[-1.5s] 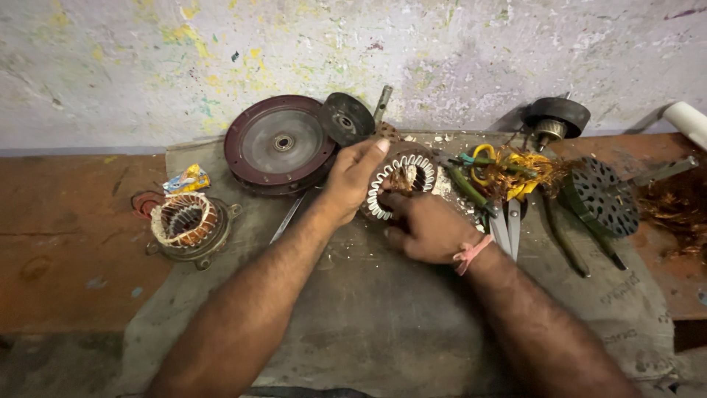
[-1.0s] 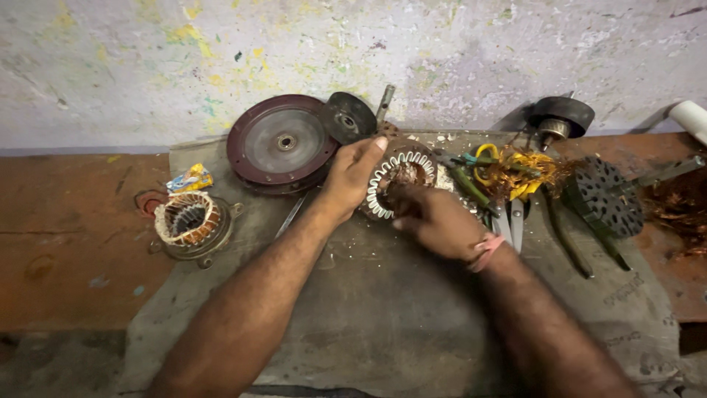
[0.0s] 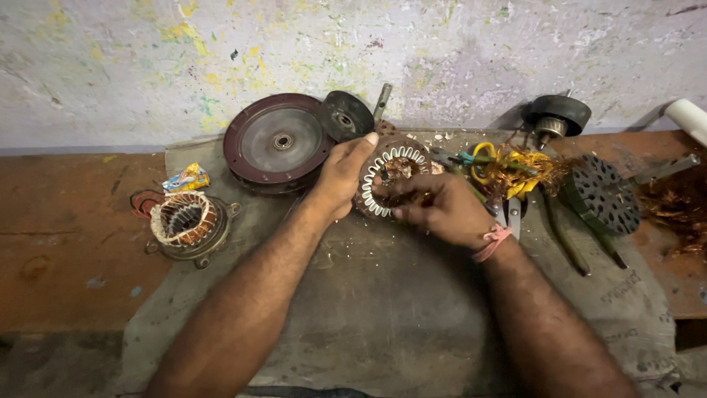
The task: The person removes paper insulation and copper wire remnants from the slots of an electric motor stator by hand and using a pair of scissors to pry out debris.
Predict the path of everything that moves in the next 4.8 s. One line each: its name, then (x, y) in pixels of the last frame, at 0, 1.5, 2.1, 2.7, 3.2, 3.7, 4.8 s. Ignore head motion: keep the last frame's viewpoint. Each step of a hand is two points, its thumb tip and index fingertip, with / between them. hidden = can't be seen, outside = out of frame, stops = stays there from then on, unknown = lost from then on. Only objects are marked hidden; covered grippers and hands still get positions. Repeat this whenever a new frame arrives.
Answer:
bunch of copper winding wire: (398, 175) (488, 149) (554, 148) hidden hidden hidden hidden
loose tangle of copper wire: (521, 171) (521, 171) (521, 171) (521, 171) (521, 171) (521, 171) (494, 170)
left hand: (373, 138)/(387, 149) (366, 136)/(376, 155) (370, 140)/(373, 163) stops
right hand: (399, 214)/(390, 192) (467, 148)/(466, 149) (571, 135)/(576, 125) (692, 35)/(700, 29) (624, 32)/outside (525, 134)/(515, 97) (500, 215)/(483, 149)

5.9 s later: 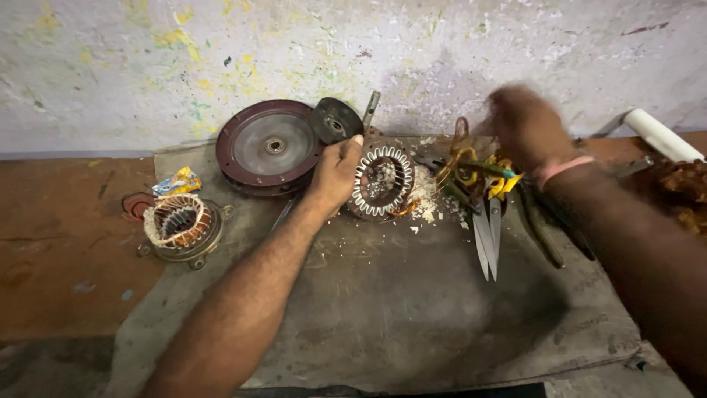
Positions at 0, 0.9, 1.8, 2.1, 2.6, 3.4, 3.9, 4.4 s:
loose tangle of copper wire: (475, 149) (504, 157) stops
left hand: (361, 136)/(363, 162) (360, 137)/(374, 157) (368, 142)/(369, 143) (375, 147)/(367, 146) (375, 148)/(369, 148) stops
right hand: (489, 118)/(486, 121) (412, 216)/(418, 186) (409, 217)/(406, 206) (410, 228)/(412, 218) (413, 236)/(417, 224) (475, 137)/(492, 146) (395, 228)/(404, 220) (423, 219)/(420, 203)

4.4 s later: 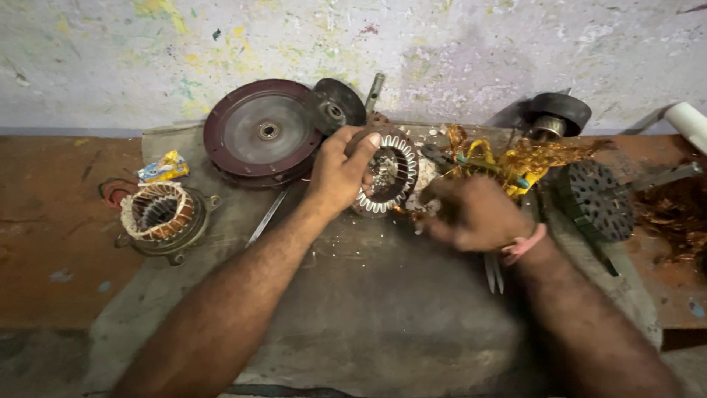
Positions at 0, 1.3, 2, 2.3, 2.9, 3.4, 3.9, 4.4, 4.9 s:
left hand: (377, 138)/(376, 138) (375, 139)/(376, 142) (383, 144)/(380, 140) (390, 165)/(393, 139) (392, 162)/(394, 157) (389, 170)/(403, 154) (392, 171)/(398, 160) (391, 170)/(400, 152) (394, 168)/(397, 164)
right hand: (426, 223)/(424, 204) (393, 223)/(416, 217) (391, 234)/(405, 224) (414, 199)/(414, 189) (402, 216)/(390, 200) (404, 217)/(397, 201) (405, 214)/(401, 200) (402, 217)/(389, 196) (409, 214)/(404, 197)

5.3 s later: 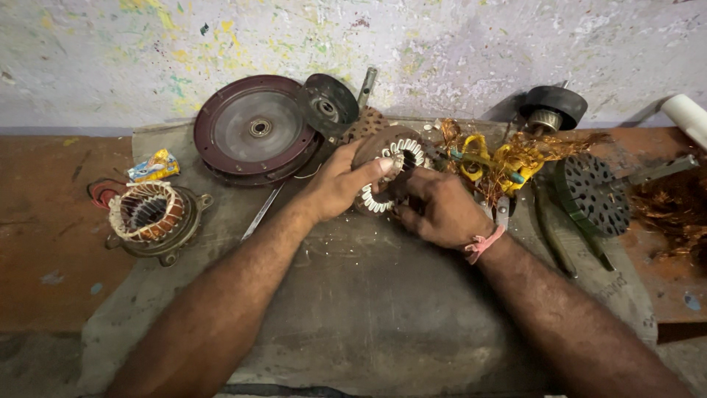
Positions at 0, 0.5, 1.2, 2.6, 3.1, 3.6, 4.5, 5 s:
left hand: (387, 164)/(392, 158) (386, 169)/(394, 142) (389, 170)/(400, 143) (384, 171)/(391, 168) (384, 174)/(390, 171) (389, 179)/(380, 156) (389, 176)/(397, 168) (389, 177)/(399, 167)
right hand: (404, 211)/(398, 194) (403, 211)/(397, 194) (393, 202)/(396, 192) (411, 199)/(420, 188) (422, 187)/(430, 151) (421, 194)/(434, 128) (420, 201)/(421, 192) (422, 187)/(429, 182)

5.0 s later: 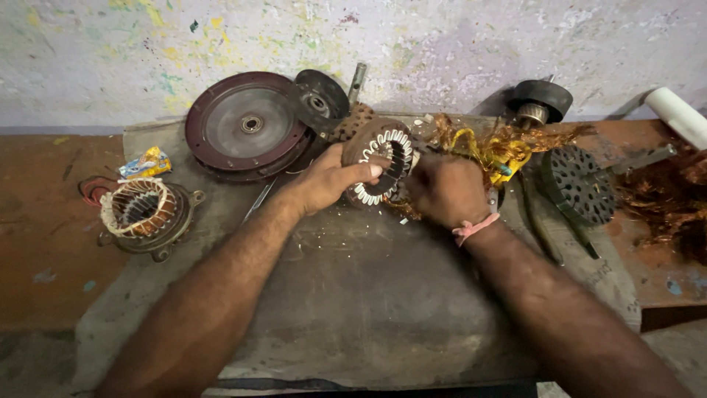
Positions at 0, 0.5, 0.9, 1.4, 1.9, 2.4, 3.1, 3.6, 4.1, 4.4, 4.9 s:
motor stator with white slot insulation: (379, 163) (394, 177) (400, 174) (399, 174) (402, 175) (402, 175) (400, 173) stops
left hand: (378, 171)/(388, 162) (365, 146)/(390, 139) (372, 176)/(389, 163) (376, 178)/(392, 161) (370, 177)/(385, 167) (377, 167)/(374, 163) (353, 175)/(352, 156) (346, 194)/(360, 182) (356, 195)/(365, 187) (339, 196)/(352, 184) (354, 195)/(374, 158)
right hand: (411, 181)/(418, 176) (417, 169)/(416, 128) (421, 165)/(423, 127) (423, 164)/(423, 130) (421, 166)/(424, 129) (424, 166)/(425, 131) (418, 164)/(423, 125) (412, 163)/(421, 124) (415, 164)/(422, 123) stops

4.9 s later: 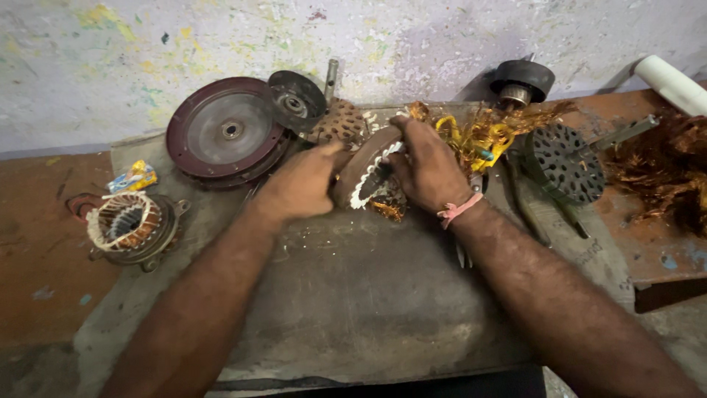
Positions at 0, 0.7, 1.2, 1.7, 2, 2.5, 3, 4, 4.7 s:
motor stator with white slot insulation: (370, 168) (367, 171) (369, 170) (369, 168) (369, 169) (364, 170) (365, 170) (356, 166) (364, 171)
left hand: (332, 195)/(349, 157) (345, 161)/(347, 146) (355, 171)/(358, 136) (330, 182)/(342, 173) (331, 192)/(344, 176) (342, 187)/(349, 170) (352, 190)/(361, 163) (337, 144)/(346, 119) (360, 159)/(366, 124)
right hand: (392, 157)/(395, 118) (390, 162)/(386, 120) (385, 161)/(387, 118) (386, 159)/(388, 118) (387, 158)/(388, 116) (382, 161)/(386, 117) (383, 161)/(385, 120) (380, 163)/(391, 142) (360, 195)/(366, 182)

